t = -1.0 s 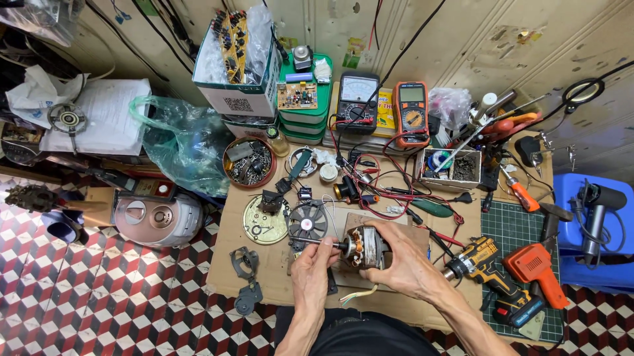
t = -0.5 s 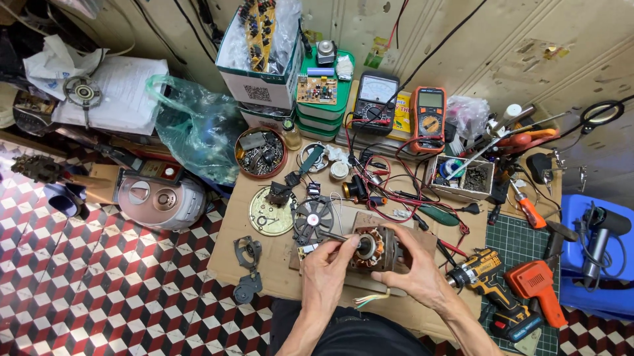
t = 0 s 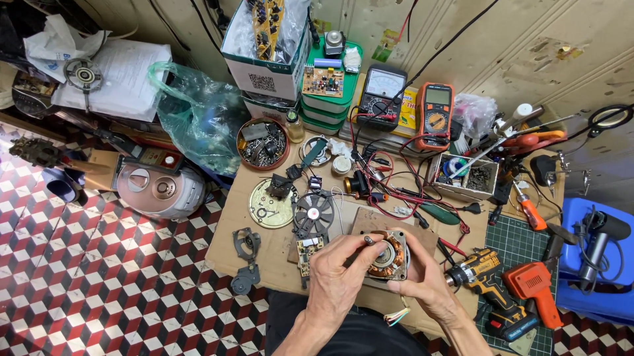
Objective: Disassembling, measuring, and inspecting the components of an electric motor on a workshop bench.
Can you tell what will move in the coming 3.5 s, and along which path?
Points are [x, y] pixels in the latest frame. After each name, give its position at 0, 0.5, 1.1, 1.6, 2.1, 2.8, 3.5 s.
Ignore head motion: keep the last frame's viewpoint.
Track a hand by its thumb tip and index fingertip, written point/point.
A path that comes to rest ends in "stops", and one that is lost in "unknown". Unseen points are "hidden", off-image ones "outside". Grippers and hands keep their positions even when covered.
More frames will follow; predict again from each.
electric motor with copper windings: [385, 254] [386, 255] [389, 258] [383, 270] [382, 271] [383, 270] [378, 263]
left hand: [378, 249]/[376, 238] [267, 233]/[290, 218] [263, 250]/[266, 239] [361, 295]/[337, 255] [372, 294]/[347, 245] [366, 294]/[360, 264] [407, 353]/[368, 336]
right hand: [391, 285]/[392, 231] [399, 287]/[390, 232] [407, 290]/[388, 233] [401, 303]/[381, 238] [401, 305]/[384, 241] [400, 304]/[382, 240] [396, 300]/[381, 239]

